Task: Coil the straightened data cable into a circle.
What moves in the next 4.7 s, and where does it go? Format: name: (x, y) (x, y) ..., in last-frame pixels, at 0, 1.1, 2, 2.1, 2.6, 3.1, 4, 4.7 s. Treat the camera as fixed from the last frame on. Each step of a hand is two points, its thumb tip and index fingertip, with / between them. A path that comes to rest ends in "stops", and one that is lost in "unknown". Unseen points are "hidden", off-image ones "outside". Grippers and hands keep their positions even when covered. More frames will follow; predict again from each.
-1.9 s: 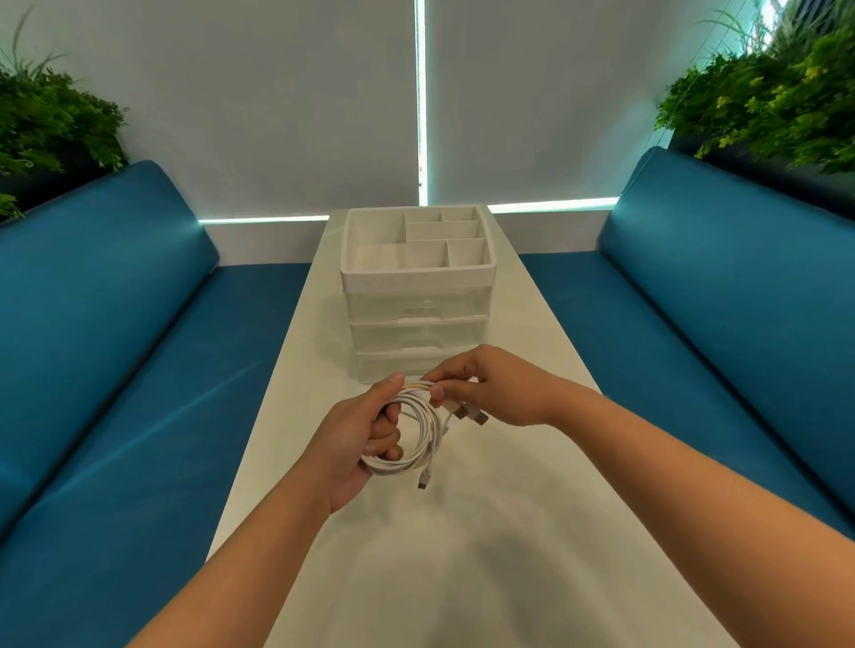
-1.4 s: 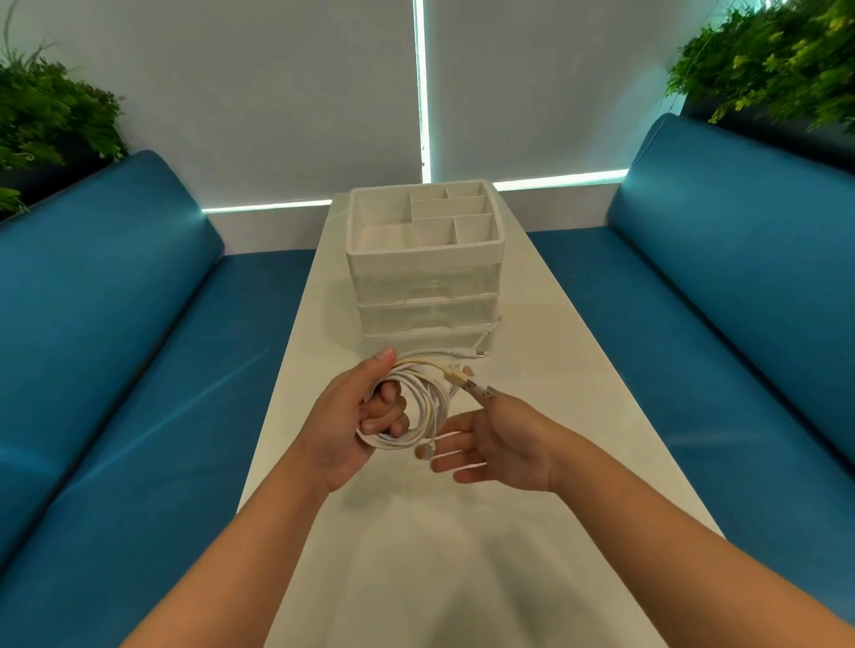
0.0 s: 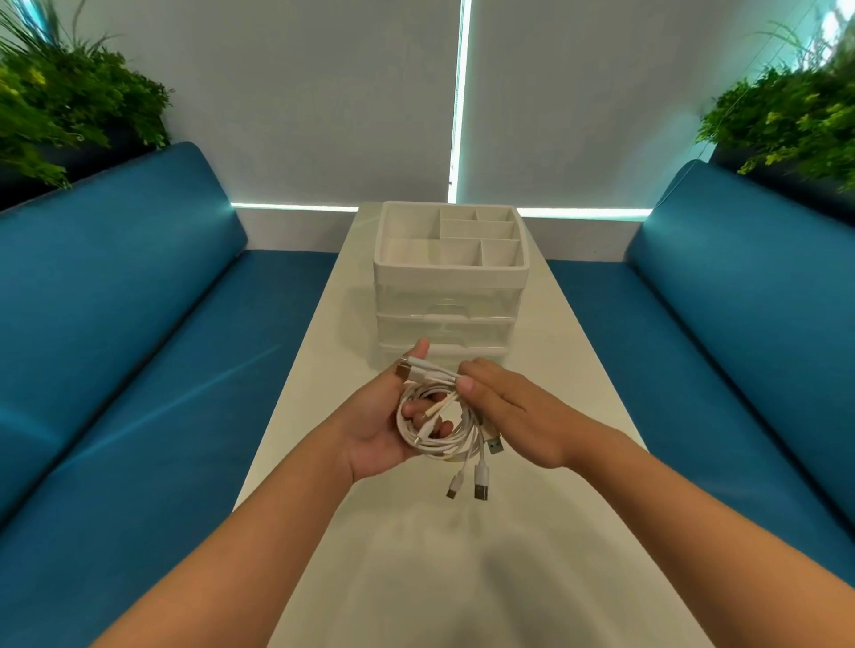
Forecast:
white data cable: (441, 417) (461, 422) (458, 431) (457, 435) (454, 430) (451, 430) (461, 420) (452, 402)
left hand: (438, 339)/(449, 390) (472, 418)/(478, 404) (470, 432)/(461, 420) (466, 433)/(458, 422) (461, 414)/(451, 416) (443, 417)/(435, 418) (421, 357)/(485, 408) (422, 384)/(449, 393)
right hand: (457, 373)/(456, 403) (459, 378)/(477, 401) (453, 405)/(466, 411) (455, 415)/(467, 413) (460, 416)/(472, 414) (462, 416)/(466, 413) (473, 400)/(470, 401) (461, 375)/(467, 390)

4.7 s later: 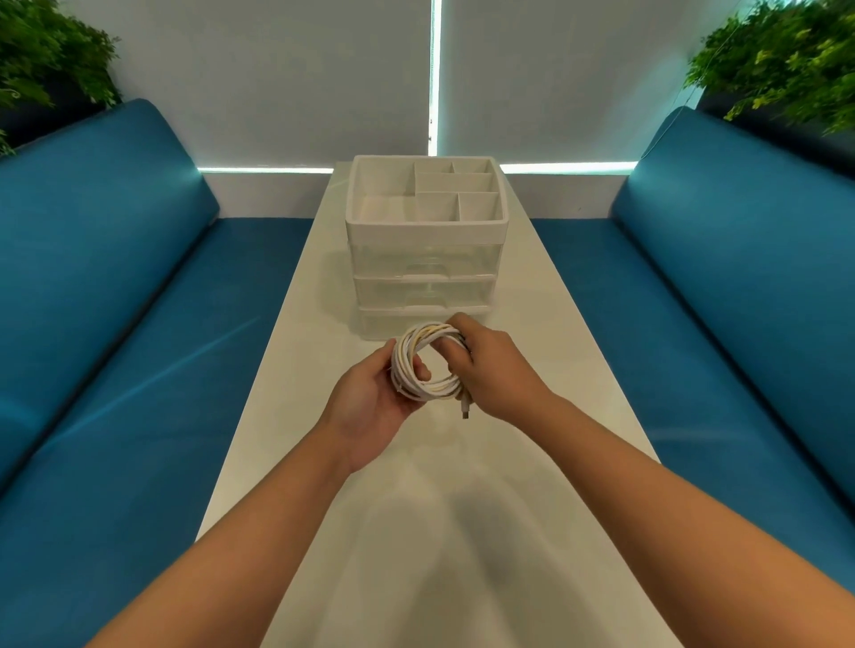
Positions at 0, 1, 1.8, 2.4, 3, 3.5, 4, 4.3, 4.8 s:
white data cable: (430, 361) (442, 358) (443, 364) (451, 389) (459, 350) (453, 372) (436, 355) (456, 341) (453, 325)
left hand: (399, 344)/(426, 351) (419, 341)/(441, 340) (420, 356)/(445, 357) (406, 338)/(442, 369) (443, 322)/(455, 323) (454, 302)/(463, 347) (420, 283)/(427, 312) (436, 334)/(435, 307) (438, 323)/(445, 311)
right hand: (438, 332)/(445, 347) (458, 337)/(460, 347) (460, 345)/(449, 330) (463, 357)/(439, 359) (471, 328)/(470, 337) (458, 343)/(446, 343) (436, 327)/(422, 335) (449, 318)/(447, 319) (458, 305)/(451, 305)

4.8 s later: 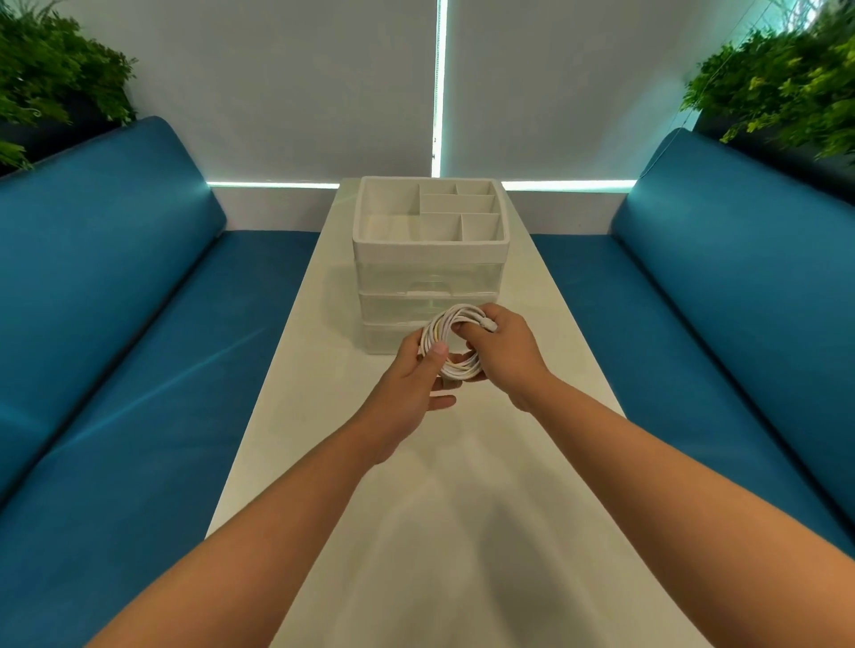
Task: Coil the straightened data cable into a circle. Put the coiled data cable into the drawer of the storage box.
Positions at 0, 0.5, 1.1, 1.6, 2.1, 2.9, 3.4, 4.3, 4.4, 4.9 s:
white data cable: (456, 342) (427, 353) (393, 352) (330, 347) (330, 338) (339, 346) (341, 344) (430, 332) stops
clear plastic drawer: (417, 306) (417, 306) (417, 306) (417, 306) (422, 306) (429, 357) (434, 365) stops
left hand: (441, 340)/(448, 329) (407, 351)/(404, 327) (368, 346)/(372, 322) (304, 346)/(306, 324) (309, 335)/(309, 318) (315, 346)/(315, 324) (315, 343)/(316, 319) (416, 320)/(411, 331) (417, 325)/(409, 338) (421, 339)/(410, 344)
right hand: (461, 323)/(453, 322) (459, 335)/(439, 322) (455, 339)/(438, 330) (430, 325)/(426, 323) (432, 313)/(426, 308) (431, 373)/(430, 366) (432, 386)/(428, 378) (445, 334)/(449, 337) (447, 336)/(449, 339) (439, 332)/(457, 330)

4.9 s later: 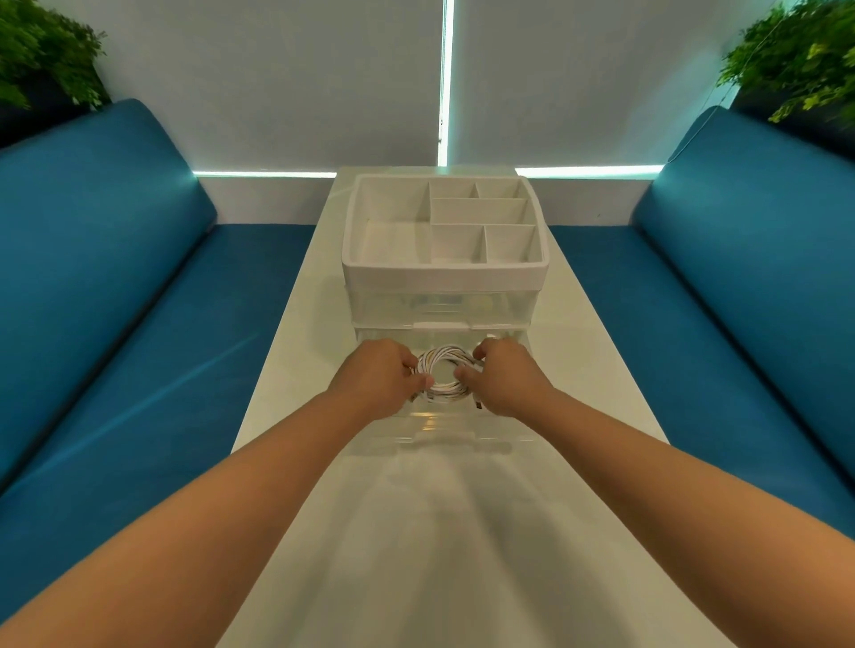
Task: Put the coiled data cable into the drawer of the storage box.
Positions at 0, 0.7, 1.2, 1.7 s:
clear plastic drawer: (441, 418) (441, 418) (441, 415) (442, 370)
left hand: (432, 377)/(418, 381) (433, 275)/(424, 261) (418, 258)/(406, 270) (421, 257)/(412, 267)
right hand: (454, 366)/(476, 361) (488, 398)/(516, 349) (499, 425)/(543, 400) (496, 353)/(529, 348)

